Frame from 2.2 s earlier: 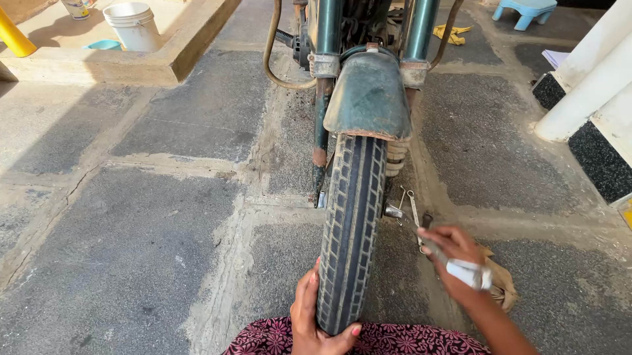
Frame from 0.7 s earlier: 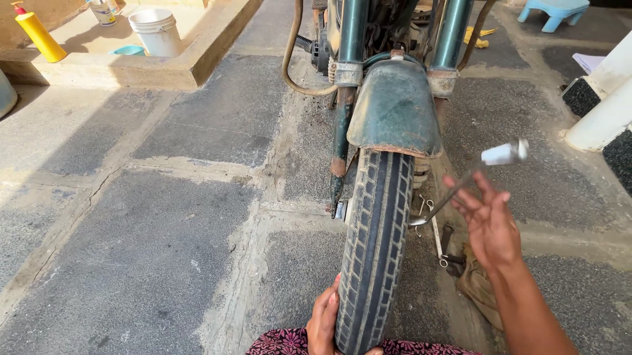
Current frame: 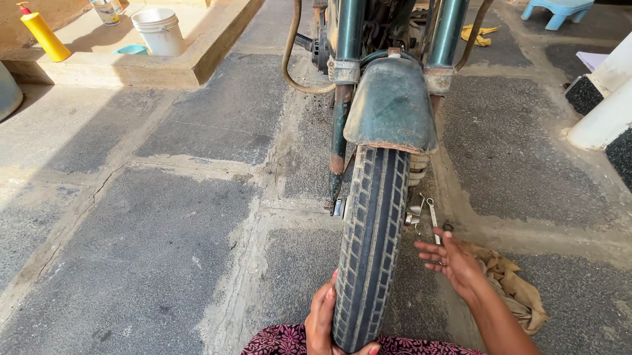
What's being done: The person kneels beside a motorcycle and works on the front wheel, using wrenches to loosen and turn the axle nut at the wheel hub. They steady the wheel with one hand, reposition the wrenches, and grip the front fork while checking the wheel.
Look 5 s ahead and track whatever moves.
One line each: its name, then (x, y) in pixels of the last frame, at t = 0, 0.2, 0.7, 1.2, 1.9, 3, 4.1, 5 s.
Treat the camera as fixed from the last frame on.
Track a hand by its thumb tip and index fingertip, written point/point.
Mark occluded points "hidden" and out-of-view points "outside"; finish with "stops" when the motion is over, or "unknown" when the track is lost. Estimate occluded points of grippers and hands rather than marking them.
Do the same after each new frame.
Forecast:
long silver offset ring wrench: (412, 221) (414, 230) (451, 160) (435, 283) (417, 226) (418, 219) (423, 195) (428, 277)
left hand: (378, 343)/(329, 285) (358, 324)/(334, 290) (344, 313)/(335, 291) (382, 338)/(335, 280) (360, 314)/(338, 282) (386, 342)/(337, 283) (386, 336)/(338, 279) (382, 337)/(334, 279)
right hand: (448, 230)/(431, 230) (429, 233)/(415, 238) (493, 154)/(478, 141) (559, 214)/(513, 192) (431, 222)/(420, 228) (455, 208)/(440, 209) (501, 191)/(477, 185) (533, 162)/(506, 142)

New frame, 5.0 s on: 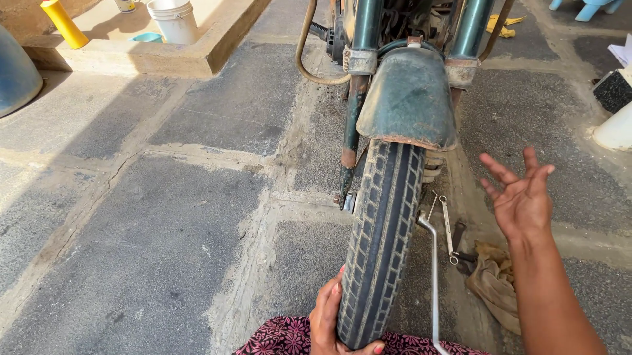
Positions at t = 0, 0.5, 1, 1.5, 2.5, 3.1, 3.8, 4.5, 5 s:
long silver offset ring wrench: (434, 281) (444, 176) (421, 219) (424, 259) (471, 185) (447, 170) (448, 281) (443, 281) (440, 280)
right hand: (555, 165)/(526, 143) (465, 207)/(449, 205) (454, 199)/(454, 202) (552, 180)/(548, 165) (524, 169)/(493, 150) (470, 201)/(454, 200) (564, 173)/(528, 148) (457, 194)/(435, 200) (571, 156)/(532, 133)

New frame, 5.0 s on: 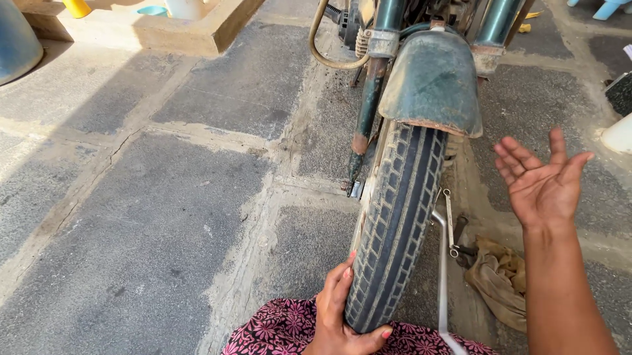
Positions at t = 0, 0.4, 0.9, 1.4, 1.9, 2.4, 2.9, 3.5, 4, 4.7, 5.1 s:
long silver offset ring wrench: (443, 276) (457, 164) (440, 204) (432, 217) (433, 209) (495, 233) (472, 158) (476, 157) (455, 168) (489, 225) hidden
right hand: (591, 157)/(550, 131) (482, 195)/(460, 194) (472, 183)/(463, 191) (535, 180)/(501, 167) (477, 180)/(461, 183) (594, 156)/(553, 127) (479, 188)/(460, 186) (551, 158)/(518, 146) (502, 180)/(473, 178) (614, 152)/(554, 129) (498, 183)/(484, 181)

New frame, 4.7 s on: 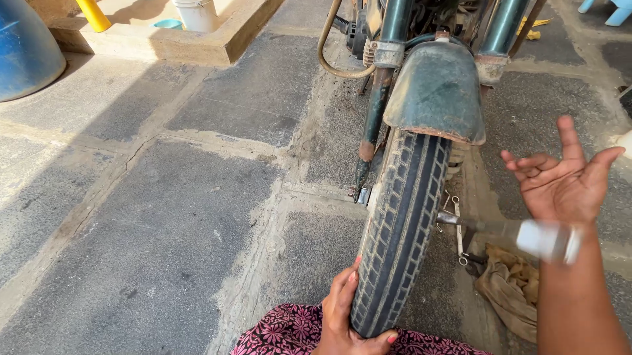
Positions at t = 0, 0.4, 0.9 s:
right hand: (619, 155)/(557, 132) (502, 186)/(489, 185) (423, 239)/(422, 233)

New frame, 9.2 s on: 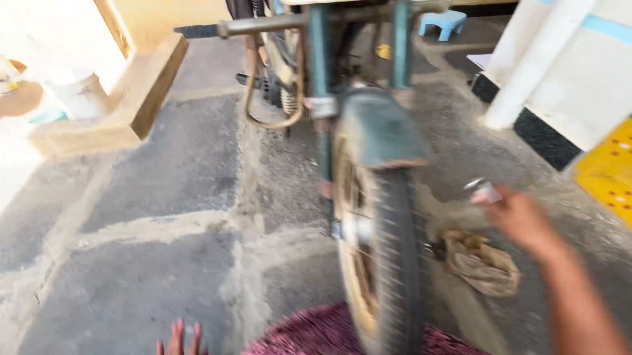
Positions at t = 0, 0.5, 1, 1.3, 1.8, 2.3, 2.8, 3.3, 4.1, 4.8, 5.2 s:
long silver offset ring wrench: (481, 192) (457, 271) (461, 273) (467, 274) (463, 284) (463, 284) (463, 284) (463, 284) (463, 284) (461, 275) (463, 273)
right hand: (480, 204)/(482, 197) (411, 275)/(413, 267) (408, 280)/(409, 280) (406, 277)/(406, 277) (381, 324)/(379, 321) (443, 345)/(443, 340) (478, 290)/(471, 262) (423, 285)/(465, 243) (526, 224)/(518, 213) (431, 288)/(436, 276) (437, 292)/(436, 283)

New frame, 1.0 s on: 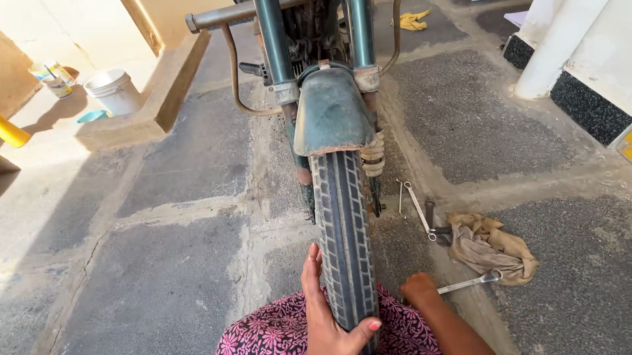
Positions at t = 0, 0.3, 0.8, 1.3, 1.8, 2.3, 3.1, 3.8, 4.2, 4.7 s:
long silver offset ring wrench: (454, 287) (460, 288) (448, 297) (448, 297) (448, 297) (448, 297) (448, 297) (456, 290) (458, 288) (472, 273)
left hand: (379, 325)/(307, 256) (378, 322)/(307, 256) (383, 317)/(318, 259) (381, 311)/(319, 264) (394, 313)/(330, 258) (302, 236)/(294, 223) (304, 216)/(305, 227) (302, 213)/(303, 232) (305, 218)/(304, 224) (304, 214)/(301, 221)
right hand: (412, 294)/(413, 293) (409, 290)/(410, 290) (375, 334)/(375, 331) outside/(422, 353) (412, 290)/(416, 264) (353, 279)/(392, 241) (490, 231)/(488, 220) (427, 301)/(435, 290) (434, 307)/(434, 297) (475, 277)/(471, 263)

